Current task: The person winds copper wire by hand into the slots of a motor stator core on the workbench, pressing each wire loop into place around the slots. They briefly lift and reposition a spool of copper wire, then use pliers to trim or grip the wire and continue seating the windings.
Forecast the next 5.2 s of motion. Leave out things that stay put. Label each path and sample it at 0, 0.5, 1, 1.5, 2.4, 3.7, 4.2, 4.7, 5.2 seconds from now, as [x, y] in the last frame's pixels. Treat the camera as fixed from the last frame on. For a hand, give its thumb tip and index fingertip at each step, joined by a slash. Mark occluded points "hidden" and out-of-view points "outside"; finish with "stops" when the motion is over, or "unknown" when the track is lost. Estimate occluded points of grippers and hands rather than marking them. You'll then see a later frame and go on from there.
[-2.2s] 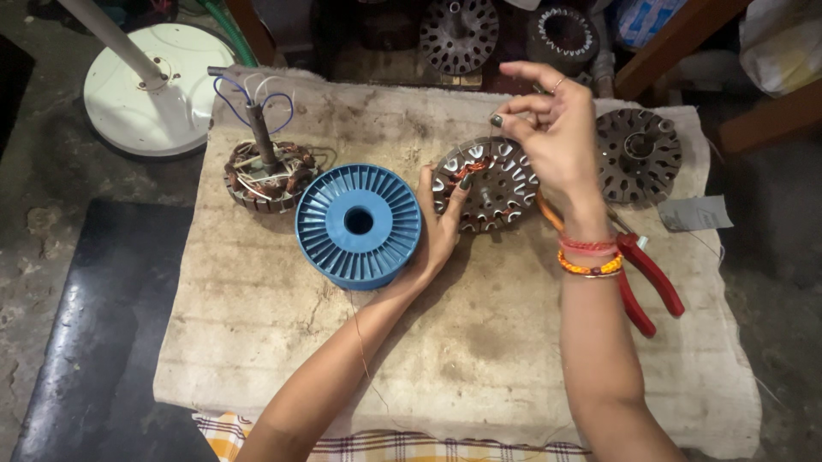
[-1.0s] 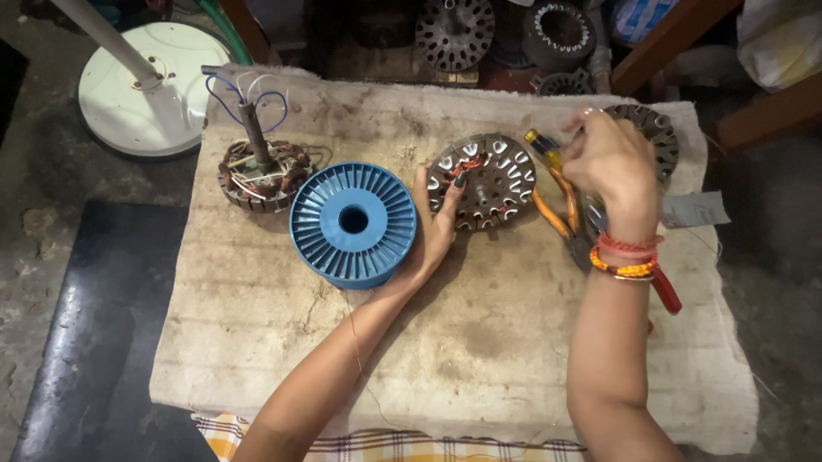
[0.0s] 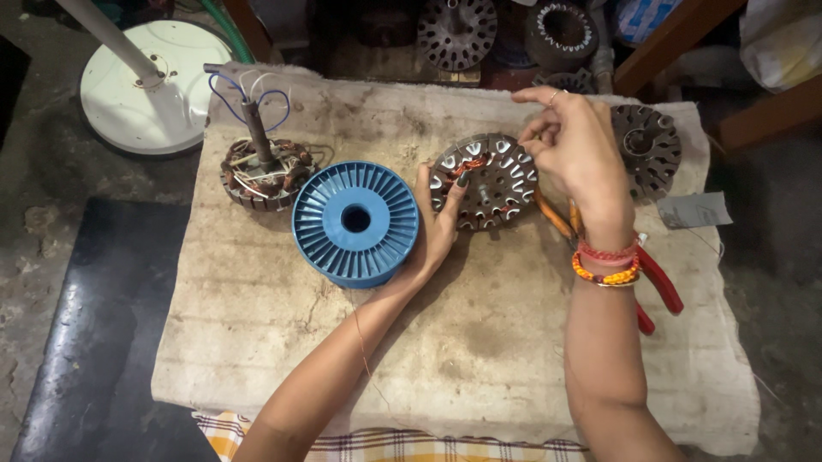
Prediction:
thin copper wire strand: [521, 142] [521, 143] [521, 141] [522, 126] [536, 154] [527, 139] [497, 118] [489, 121] [573, 150]
left hand: [462, 178]/[448, 166] [462, 179]/[448, 169] [463, 178]/[449, 163] [463, 179]/[448, 165] [462, 180]/[447, 165] [464, 179]/[452, 166] [463, 180]/[447, 167] [464, 178]/[445, 163] [461, 181]/[427, 158]
right hand: [531, 141]/[515, 94] [530, 136]/[507, 103] [538, 140]/[522, 109] [537, 128]/[518, 98] [549, 162]/[530, 120] [534, 138]/[528, 92] [508, 114]/[503, 71] [494, 120]/[490, 72] [593, 149]/[580, 105]

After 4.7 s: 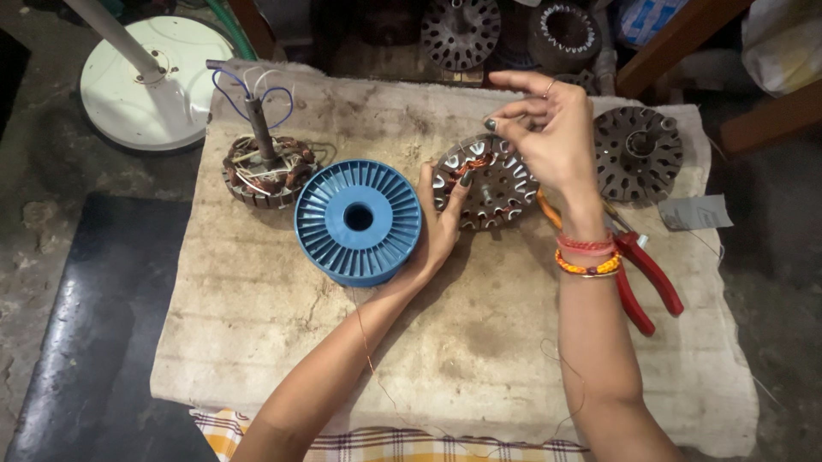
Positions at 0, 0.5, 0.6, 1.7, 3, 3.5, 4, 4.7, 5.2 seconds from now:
thin copper wire strand: [492, 122] [574, 151] [578, 159] [524, 138] [498, 139] [500, 142] [492, 139] [585, 162] [522, 165]
left hand: [465, 178]/[447, 163] [462, 181]/[428, 158] [463, 185]/[450, 170] [464, 179]/[451, 166] [462, 181]/[447, 168] [460, 182]/[449, 168] [458, 182]/[444, 166] stops
right hand: [497, 121]/[493, 72] [594, 151]/[582, 107] [591, 162]/[586, 124] [530, 139]/[517, 89] [503, 140]/[500, 91] [505, 146]/[505, 104] [496, 141]/[498, 100] [591, 166]/[589, 134] [520, 171]/[520, 113]

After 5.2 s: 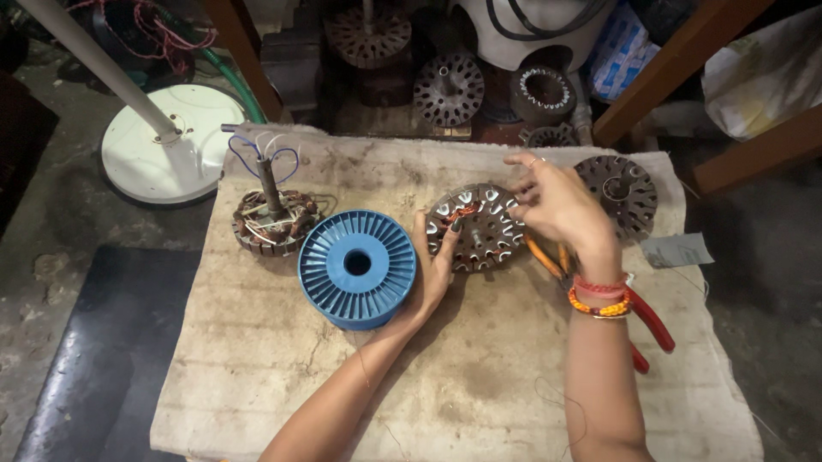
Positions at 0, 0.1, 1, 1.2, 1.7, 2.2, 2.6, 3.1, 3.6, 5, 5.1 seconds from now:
thin copper wire strand: [512, 209] [513, 206] [509, 190] [506, 188] [494, 154] [479, 169] [573, 190] hidden hidden [409, 272] [396, 280]
left hand: [454, 227]/[437, 211] [454, 227]/[442, 215] [456, 224]/[446, 217] [456, 224]/[445, 214] [456, 224]/[446, 214] [459, 224]/[448, 215] [456, 226]/[442, 213] [450, 226]/[430, 207] [448, 215]/[409, 186] [338, 295]/[320, 291] [362, 313]/[354, 301]
right hand: [511, 215]/[508, 161] [518, 214]/[511, 160] [514, 194]/[500, 150] [511, 192]/[501, 151] [503, 156]/[508, 109] [480, 171]/[493, 113] [582, 196]/[585, 138] [488, 164]/[493, 134] [454, 160]/[456, 154] [408, 275]/[405, 266] [397, 280]/[394, 270]

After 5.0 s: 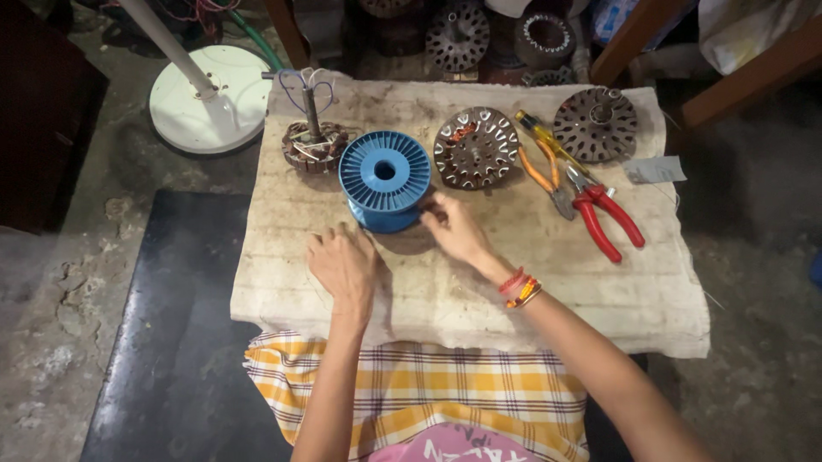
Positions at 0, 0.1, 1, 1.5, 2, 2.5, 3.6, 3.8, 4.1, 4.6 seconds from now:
blue spool of copper wire: [385, 180] [385, 180] [385, 180] [382, 184] [383, 173] [405, 191] [404, 185] [424, 211] [422, 215] [388, 168]
thin copper wire strand: [423, 212] [411, 219] [440, 199] [451, 169] [450, 180] [450, 202] [440, 209] [456, 184] [461, 170] [446, 200]
left hand: [361, 231]/[345, 229] [382, 246]/[374, 236] [411, 223]/[378, 165] [406, 212]/[402, 150] [342, 180]/[355, 166] [394, 202]/[367, 147] [409, 193]/[374, 148] [405, 199]/[394, 163] [379, 185]/[394, 181] [368, 176]/[348, 154]
right hand: [422, 214]/[419, 206] [412, 218]/[409, 211] [443, 198]/[443, 176] [451, 167]/[465, 153] [437, 175]/[451, 167] [451, 199]/[455, 184] [446, 208]/[457, 185] [456, 184]/[473, 159] [460, 174]/[472, 153] [451, 205]/[458, 180]

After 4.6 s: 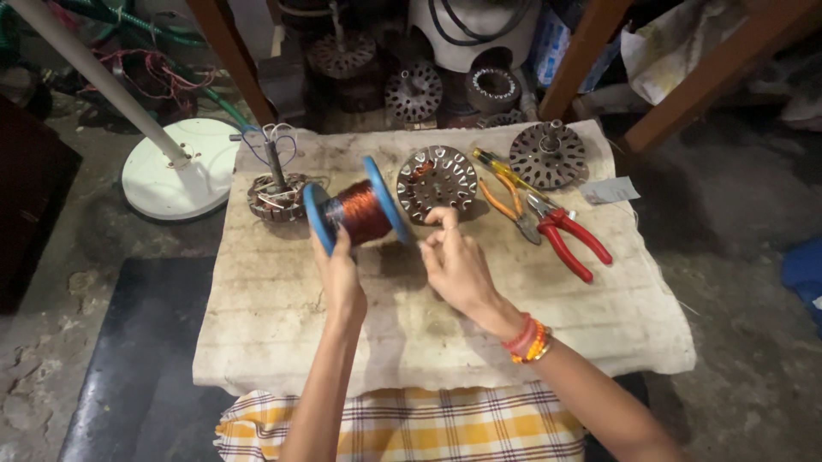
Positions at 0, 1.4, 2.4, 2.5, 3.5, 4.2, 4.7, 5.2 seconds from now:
blue spool of copper wire: [358, 213] [361, 223] [410, 232] [409, 233] [426, 249] [414, 244] [414, 250] [408, 223]
left hand: [342, 226]/[322, 206] [345, 246]/[334, 231] [431, 253]/[403, 215] [431, 251]/[399, 220] [435, 279]/[420, 240] [409, 259]/[384, 238] [411, 264]/[385, 241] [359, 238]/[389, 222]
right hand: [427, 246]/[430, 221] [422, 256]/[432, 237] [436, 242]/[439, 228] [437, 242]/[440, 226] [697, 354]/[726, 359] [672, 291]/[688, 205] [453, 238]/[450, 186] [439, 231]/[464, 180]

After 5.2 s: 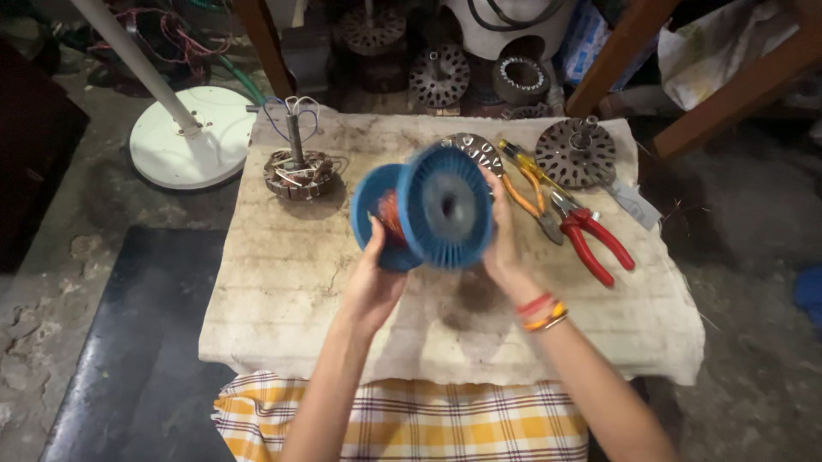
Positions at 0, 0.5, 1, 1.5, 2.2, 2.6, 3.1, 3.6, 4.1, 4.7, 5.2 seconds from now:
blue spool of copper wire: [421, 212] [410, 204] [433, 242] [383, 194] [426, 238] [400, 214] [395, 223] [405, 253] [379, 203] [365, 214] [354, 218]
thin copper wire strand: hidden [458, 215] [466, 202] [432, 231] [447, 204] [465, 220] [442, 237] [446, 227] [443, 223] [458, 179] [484, 162]
left hand: [372, 223]/[401, 209] [382, 239]/[376, 198] [400, 251]/[406, 220] [366, 224]/[379, 222] [397, 244]/[395, 224] [364, 227]/[379, 213] [369, 256]/[371, 218] [373, 248]/[376, 216] [346, 224]/[369, 205] [361, 253]/[345, 216] [441, 291]/[454, 267]
right hand: [452, 222]/[482, 172] [461, 212]/[486, 197] [471, 205]/[485, 179] [438, 237]/[448, 230] [450, 204]/[469, 186] [455, 222]/[453, 209] [447, 237]/[453, 237] [450, 227]/[465, 213] [443, 228]/[443, 187] [463, 185]/[462, 148] [490, 164]/[507, 129]

